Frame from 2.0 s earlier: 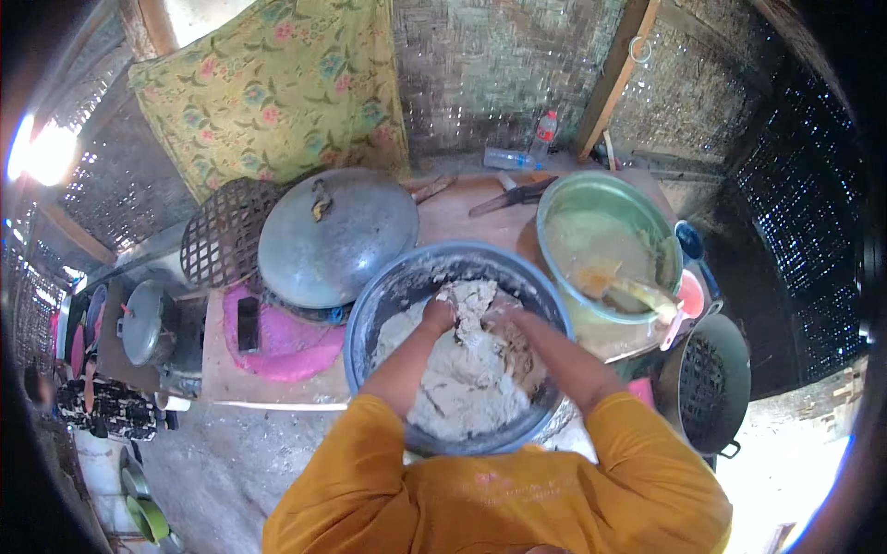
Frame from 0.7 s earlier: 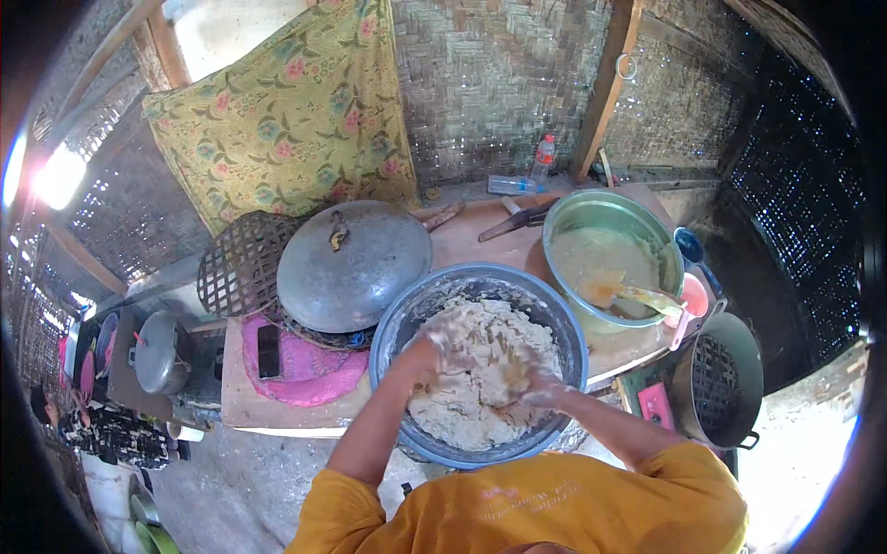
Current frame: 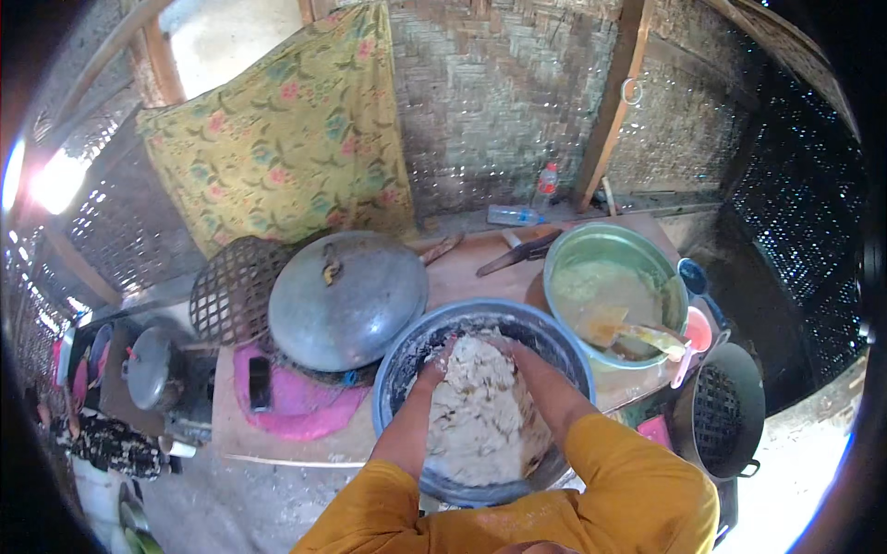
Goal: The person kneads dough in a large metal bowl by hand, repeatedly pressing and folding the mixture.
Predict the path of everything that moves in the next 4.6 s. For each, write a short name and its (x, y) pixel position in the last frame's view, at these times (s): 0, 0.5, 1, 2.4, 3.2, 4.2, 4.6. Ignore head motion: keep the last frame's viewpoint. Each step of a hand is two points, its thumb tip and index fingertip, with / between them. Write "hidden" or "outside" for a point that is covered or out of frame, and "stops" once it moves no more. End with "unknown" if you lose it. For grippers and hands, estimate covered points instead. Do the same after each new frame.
left hand: (461, 364)/(450, 359) (468, 468)/(458, 449) (461, 407)/(459, 399) (492, 426)/(487, 401) (498, 426)/(494, 403) (458, 360)/(464, 347) (448, 396)/(454, 384)
right hand: (479, 335)/(475, 336) (499, 467)/(484, 425) (476, 408)/(475, 392) (395, 414)/(390, 410) (448, 352)/(456, 344) (500, 343)/(491, 356) (474, 382)/(470, 384)

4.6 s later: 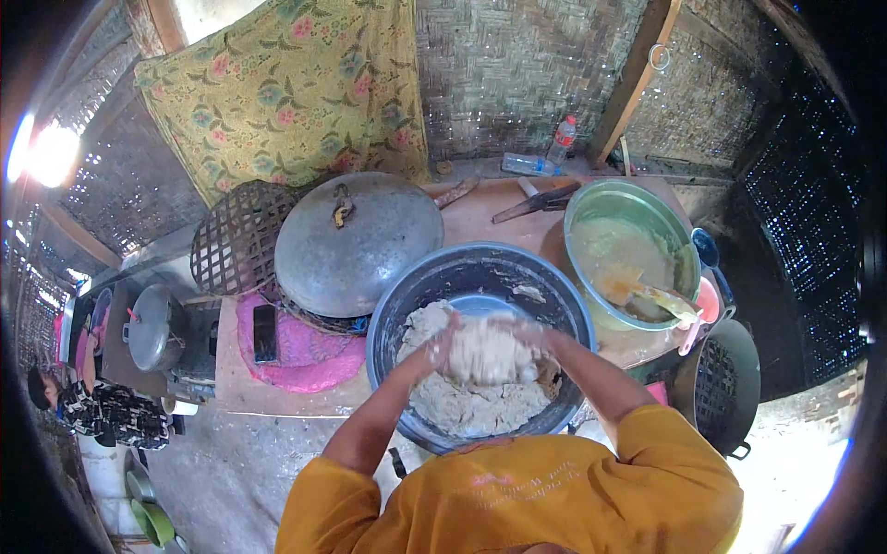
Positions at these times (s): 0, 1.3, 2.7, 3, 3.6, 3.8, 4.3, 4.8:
left hand: (462, 344)/(468, 331) (483, 322)/(485, 307) (451, 305)/(439, 294) (449, 290)/(438, 290) (486, 410)/(479, 371) (481, 403)/(467, 353) (477, 324)/(478, 307) (474, 359)/(475, 315)
right hand: (489, 331)/(484, 332) (502, 324)/(497, 310) (502, 300)/(494, 288) (478, 272)/(476, 276) (502, 389)/(498, 365) (521, 371)/(510, 347) (500, 329)/(501, 309) (505, 349)/(493, 329)

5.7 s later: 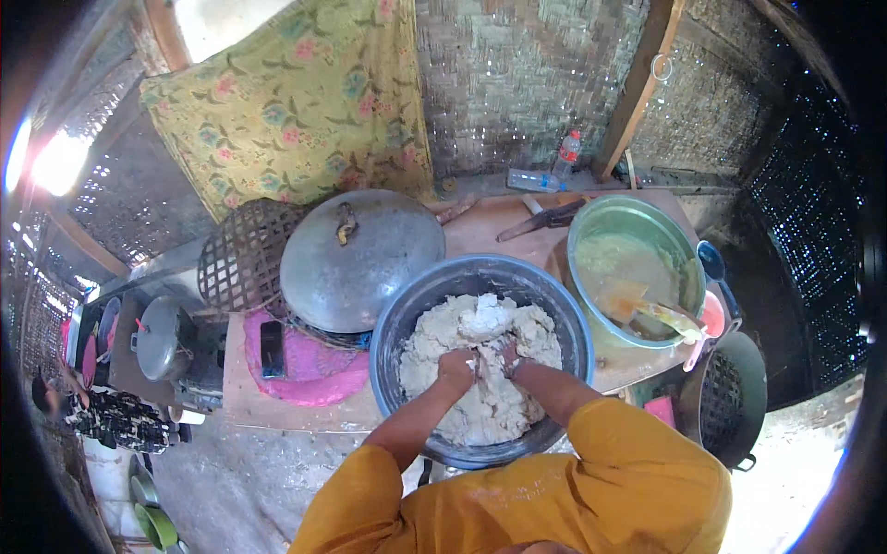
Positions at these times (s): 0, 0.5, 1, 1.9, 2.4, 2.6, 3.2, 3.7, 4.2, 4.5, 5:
large mass of pale dough: (480, 368) (477, 374) (492, 373) (495, 360) (493, 358) (492, 355) (493, 358) (496, 361) (491, 352) (492, 343) (484, 351)
left hand: (475, 368)/(474, 365) (451, 319)/(445, 297) (464, 300)/(456, 305) (464, 298)/(452, 301) (463, 298)/(450, 295) (459, 299)/(456, 297) (483, 310)/(467, 305) (494, 381)/(497, 361) (485, 332)/(485, 327) (483, 341)/(478, 303) (448, 292)/(438, 298)
right hand: (484, 364)/(484, 339) (508, 354)/(516, 332) (500, 325)/(508, 309) (499, 315)/(510, 302) (498, 312)/(501, 299) (495, 308)/(494, 294) (533, 354)/(520, 331) (517, 396)/(510, 380) (512, 335)/(511, 327) (510, 334)/(506, 323) (461, 274)/(458, 282)

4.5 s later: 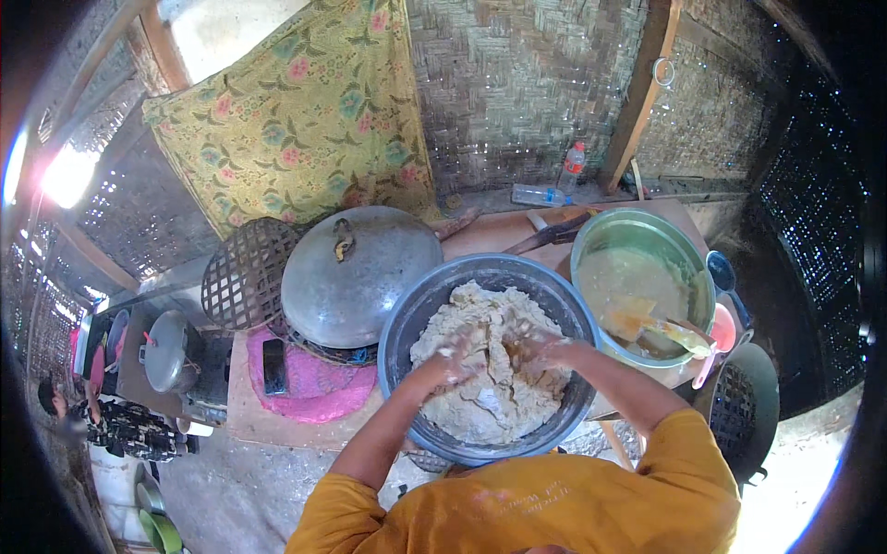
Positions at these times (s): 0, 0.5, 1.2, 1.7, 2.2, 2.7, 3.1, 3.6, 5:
large mass of pale dough: (489, 364) (481, 373) (492, 372) (488, 372) (485, 370) (495, 365) (491, 375) stops
left hand: (478, 364)/(471, 324) (442, 314)/(434, 320) (488, 418)/(490, 391) (480, 348)/(474, 345) (456, 316)/(444, 304) (480, 289)/(487, 304) (485, 406)/(479, 382) (497, 375)/(501, 337) (478, 342)/(476, 339)
right hand: (508, 354)/(504, 342) (453, 296)/(452, 303) (509, 419)/(504, 388) (495, 353)/(496, 337) (521, 321)/(522, 317) (494, 291)/(481, 305) (498, 392)/(501, 384) (518, 368)/(515, 347) (500, 345)/(503, 336)

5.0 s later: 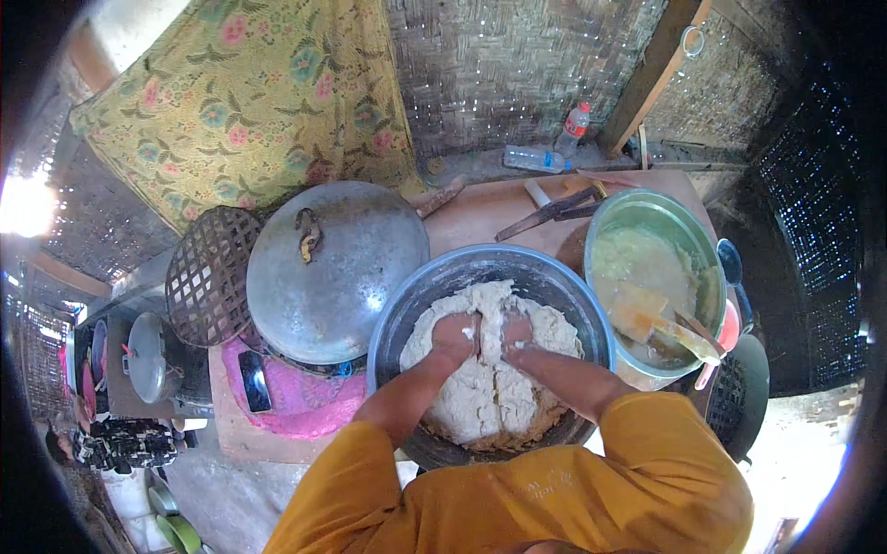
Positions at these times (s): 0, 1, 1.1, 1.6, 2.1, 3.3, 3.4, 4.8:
large mass of pale dough: (489, 364) (480, 349) (478, 340) (483, 363) (486, 359) (482, 358) (483, 354) (479, 372)
left hand: (477, 334)/(475, 329) (470, 375)/(458, 323) (482, 372)/(465, 334) (451, 299)/(437, 276) (479, 275)/(470, 279) (482, 349)/(484, 342) (483, 342)/(484, 335) (481, 397)/(470, 361)
right hand: (498, 327)/(500, 315) (496, 301)/(500, 299) (495, 291)/(497, 290) (473, 396)/(483, 348) (519, 354)/(525, 326) (506, 356)/(502, 339) (506, 347)/(504, 331) (493, 366)/(487, 364)

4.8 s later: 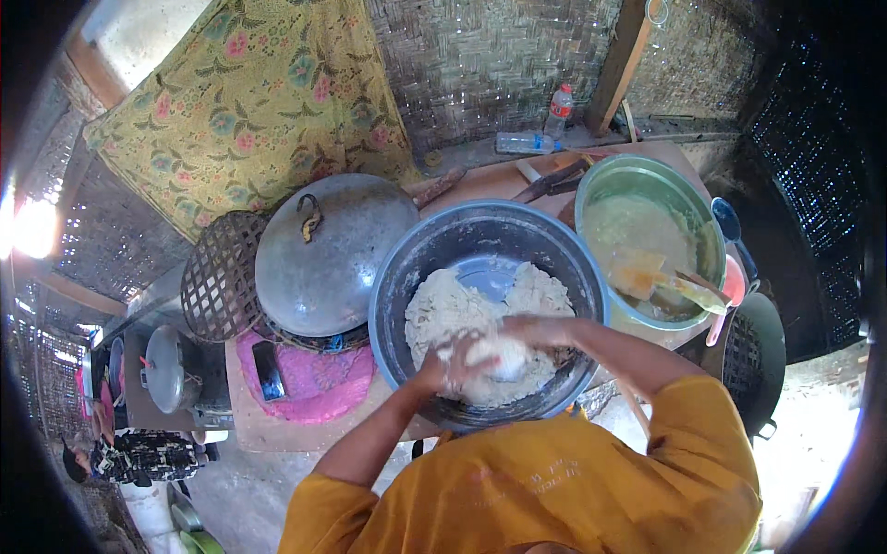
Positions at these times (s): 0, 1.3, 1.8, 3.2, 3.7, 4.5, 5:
large mass of pale dough: (488, 339) (491, 321) stops
left hand: (492, 367)/(480, 334) (472, 380)/(474, 340) (480, 301)/(478, 284) (488, 297)/(490, 294) (509, 322)/(511, 317) (520, 313)/(496, 281) (507, 310)/(493, 295)
right hand: (502, 333)/(497, 335) (483, 367)/(481, 326) (488, 314)/(489, 301) (569, 259)/(513, 271) (539, 294)/(490, 286) (577, 259)/(523, 257) (574, 257)/(520, 257)

